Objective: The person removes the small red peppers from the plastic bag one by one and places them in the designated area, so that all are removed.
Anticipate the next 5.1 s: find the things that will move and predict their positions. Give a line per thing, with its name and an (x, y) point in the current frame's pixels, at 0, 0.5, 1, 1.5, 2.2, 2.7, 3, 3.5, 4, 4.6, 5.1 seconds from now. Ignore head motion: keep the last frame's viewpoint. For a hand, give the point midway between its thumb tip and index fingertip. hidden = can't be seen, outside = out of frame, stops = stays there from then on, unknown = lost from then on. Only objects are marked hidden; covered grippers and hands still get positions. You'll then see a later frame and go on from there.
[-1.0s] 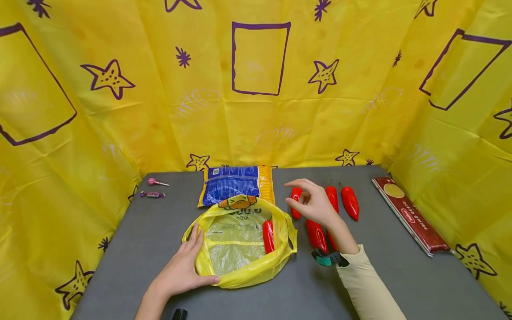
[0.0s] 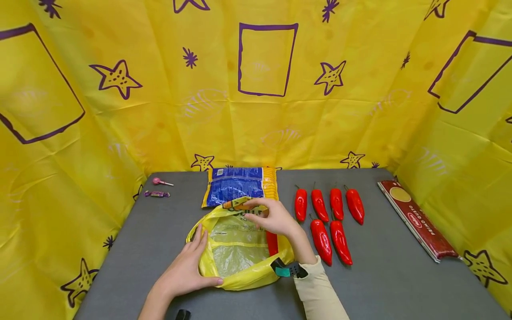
small red pepper: (272, 241) (272, 241) (263, 238) (260, 238) (257, 235) (253, 231) (253, 226) (255, 219) (269, 215) (311, 220) (354, 223)
right hand: (241, 213) (255, 218) (252, 227) (249, 231) (244, 228) (242, 219) (242, 213) (247, 204) (263, 199) (306, 206) (351, 209)

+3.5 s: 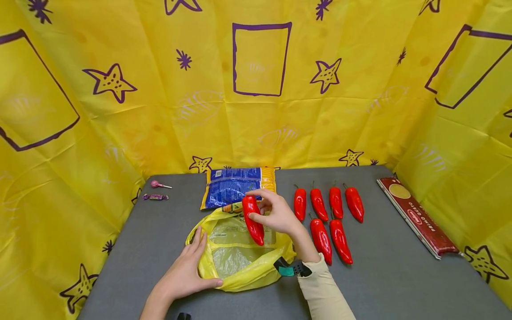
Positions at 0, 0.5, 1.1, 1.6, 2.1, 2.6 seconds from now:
small red pepper: (253, 220) (266, 216) (309, 220) (353, 222) (363, 243) (360, 244)
right hand: (244, 205) (260, 200) (304, 206) (350, 207) (356, 228) (354, 231)

